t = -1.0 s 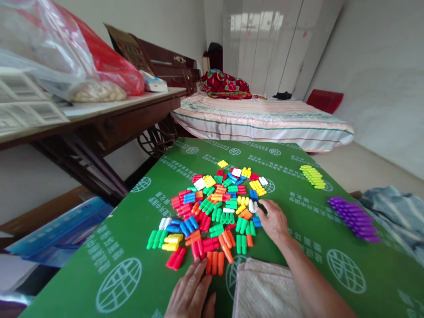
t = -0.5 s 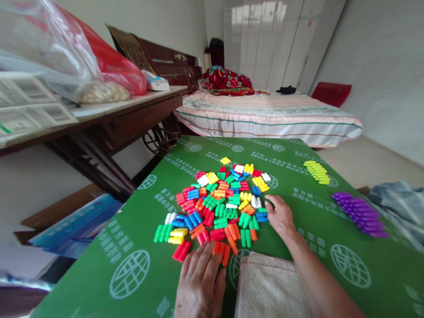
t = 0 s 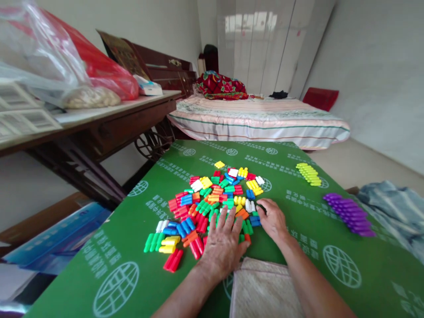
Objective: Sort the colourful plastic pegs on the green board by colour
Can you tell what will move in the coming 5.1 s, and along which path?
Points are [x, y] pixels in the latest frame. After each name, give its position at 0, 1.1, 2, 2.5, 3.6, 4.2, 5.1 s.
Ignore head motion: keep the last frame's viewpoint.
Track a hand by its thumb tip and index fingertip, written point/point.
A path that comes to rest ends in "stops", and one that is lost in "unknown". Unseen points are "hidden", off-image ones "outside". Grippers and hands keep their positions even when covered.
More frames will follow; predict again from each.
white peg block: [250, 206] [250, 206] [250, 206] [250, 206] [250, 206] [248, 202] [264, 202]
green peg block: [247, 227] [247, 227] [247, 227] [247, 227] [247, 227] [247, 227] [251, 209]
left hand: [243, 243]/[242, 220] [240, 237]/[239, 221] [244, 238]/[240, 221] [244, 239]/[239, 221] [232, 221]/[227, 208] [232, 219]/[232, 215] [275, 249]/[271, 239]
right hand: [260, 207]/[255, 203] [258, 206]/[253, 204] [258, 208]/[254, 206] [258, 208]/[254, 208] [257, 207]/[253, 207] [247, 206]/[247, 205] [270, 199]/[266, 202]

